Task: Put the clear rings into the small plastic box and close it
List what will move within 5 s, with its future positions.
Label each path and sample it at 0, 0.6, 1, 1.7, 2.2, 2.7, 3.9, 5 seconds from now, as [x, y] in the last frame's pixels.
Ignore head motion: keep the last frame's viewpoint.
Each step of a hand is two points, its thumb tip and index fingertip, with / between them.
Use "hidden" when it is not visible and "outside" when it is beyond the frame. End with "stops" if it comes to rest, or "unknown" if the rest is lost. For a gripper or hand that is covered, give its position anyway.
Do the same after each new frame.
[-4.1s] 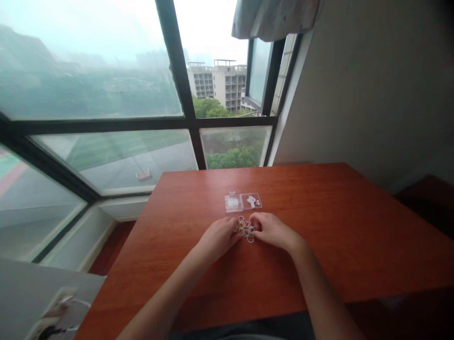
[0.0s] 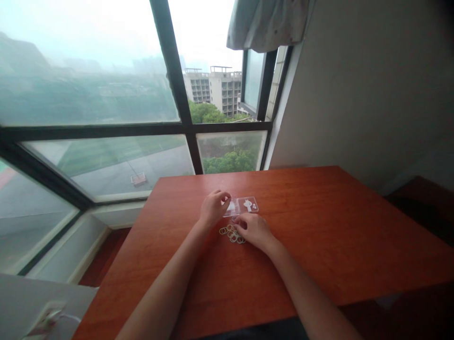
small clear ring: hidden [234, 221] [234, 222] [239, 213] [231, 202] hidden hidden hidden
small clear ring: hidden hidden hidden hidden hidden [238, 223] [240, 220] [241, 212]
left hand: [229, 200]/[230, 199] [224, 202]/[227, 200] [226, 206]/[230, 203] [237, 215]/[239, 215] [230, 204]/[232, 204] [229, 201]/[232, 198] [231, 204]/[233, 203] [239, 212]/[240, 212]
right hand: [236, 225]/[235, 225] [237, 226]/[237, 225] [236, 226]/[236, 226] [242, 213]/[241, 214] [239, 220]/[237, 220] [240, 224]/[240, 225] [242, 218]/[242, 219] [245, 213]/[245, 213]

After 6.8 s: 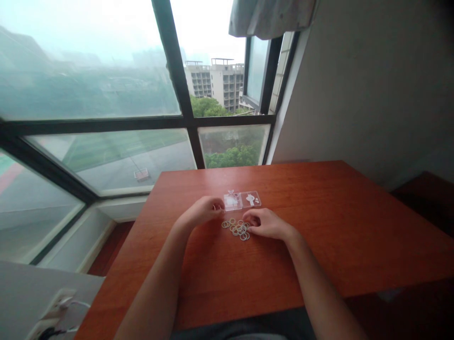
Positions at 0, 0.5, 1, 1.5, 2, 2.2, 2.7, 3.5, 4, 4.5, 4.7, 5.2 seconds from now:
small clear ring: hidden [246, 222] [244, 218] [239, 214] [234, 207] [231, 203] hidden hidden hidden hidden hidden hidden
small clear ring: hidden hidden hidden hidden hidden hidden [245, 221] [245, 209] [239, 204] [232, 198] hidden hidden
small clear ring: hidden hidden hidden hidden hidden hidden hidden hidden hidden hidden [242, 219] [244, 209]
left hand: [223, 212]/[223, 213] [223, 218]/[223, 218] [223, 219]/[223, 222] [237, 216]/[238, 216] [233, 211]/[234, 213] [230, 205]/[231, 208] [234, 202]/[236, 200] [243, 211]/[244, 212] [237, 207]/[239, 208] [230, 201]/[233, 200] [229, 200]/[232, 199] [243, 210]/[243, 211]
right hand: [250, 230]/[244, 223] [247, 226]/[247, 225] [247, 217]/[246, 219] [242, 216]/[243, 217] [244, 215]/[244, 216] [247, 220]/[245, 220] [247, 222]/[248, 224] [248, 209]/[248, 210] [246, 211]/[246, 211] [245, 218]/[245, 219] [245, 218]/[245, 218] [246, 209]/[246, 210]

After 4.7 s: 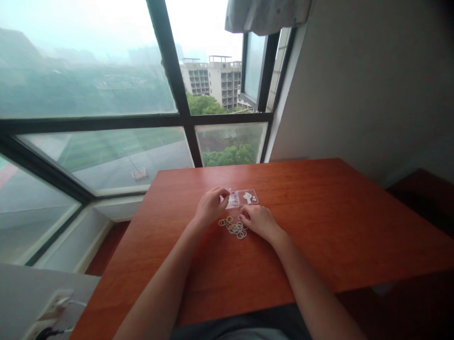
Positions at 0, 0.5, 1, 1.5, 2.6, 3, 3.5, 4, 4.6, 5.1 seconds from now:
small clear ring: [240, 217] [241, 207] [235, 201] hidden hidden hidden hidden hidden hidden hidden
small clear ring: hidden hidden hidden [242, 216] [244, 207] [235, 201] [231, 199] hidden hidden hidden
left hand: [226, 199]/[229, 197] [240, 208]/[240, 209] [234, 204]/[235, 205] [226, 198]/[228, 199] [240, 208]/[239, 209] [235, 203]/[236, 204] [229, 201]/[230, 200] [223, 200]/[224, 200] stops
right hand: [242, 216]/[242, 216] [243, 208]/[244, 208] [244, 206]/[243, 207] [246, 216]/[244, 218] [245, 207]/[246, 208] [245, 207]/[244, 207] [246, 209]/[244, 209] [243, 226]/[239, 225] stops

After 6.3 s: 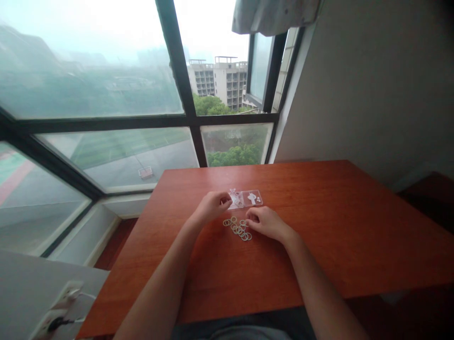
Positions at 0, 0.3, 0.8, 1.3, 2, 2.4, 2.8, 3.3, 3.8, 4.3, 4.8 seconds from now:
small clear ring: [247, 221] [245, 209] [239, 202] hidden hidden hidden hidden hidden hidden hidden hidden
small clear ring: hidden hidden hidden hidden [237, 225] [236, 223] [243, 210] [242, 203] [231, 195] hidden hidden
left hand: [230, 203]/[230, 206] [243, 211]/[244, 213] [238, 204]/[240, 205] [224, 197]/[227, 196] [223, 197]/[226, 197] [223, 198]/[226, 197] [235, 203]/[238, 203] [239, 206]/[242, 206] [228, 198]/[231, 197] stops
right hand: [249, 222]/[249, 223] [249, 211]/[250, 211] [249, 211]/[249, 211] [248, 215]/[248, 216] [237, 228]/[235, 228] [239, 225]/[236, 224] [245, 212]/[244, 211] [249, 208]/[248, 207] [247, 215]/[246, 216] [242, 229]/[239, 227] [244, 229]/[240, 229]

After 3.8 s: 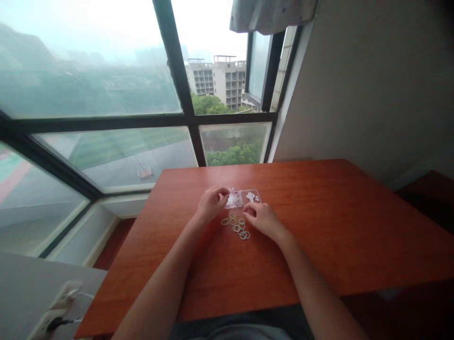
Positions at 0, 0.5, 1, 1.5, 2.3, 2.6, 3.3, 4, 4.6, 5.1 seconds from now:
small clear ring: hidden [239, 225] [240, 226] [241, 213] hidden hidden hidden hidden hidden hidden
small clear ring: hidden hidden hidden [232, 217] [232, 217] [232, 217] [235, 214] [234, 196] hidden hidden
right hand: [246, 214]/[244, 215] [241, 227]/[237, 226] [243, 228]/[239, 227] [243, 214]/[243, 216] [246, 213]/[244, 211] [241, 216]/[240, 215] [239, 216]/[237, 216] [244, 206]/[243, 206] [237, 224]/[235, 221] [238, 223]/[239, 223]

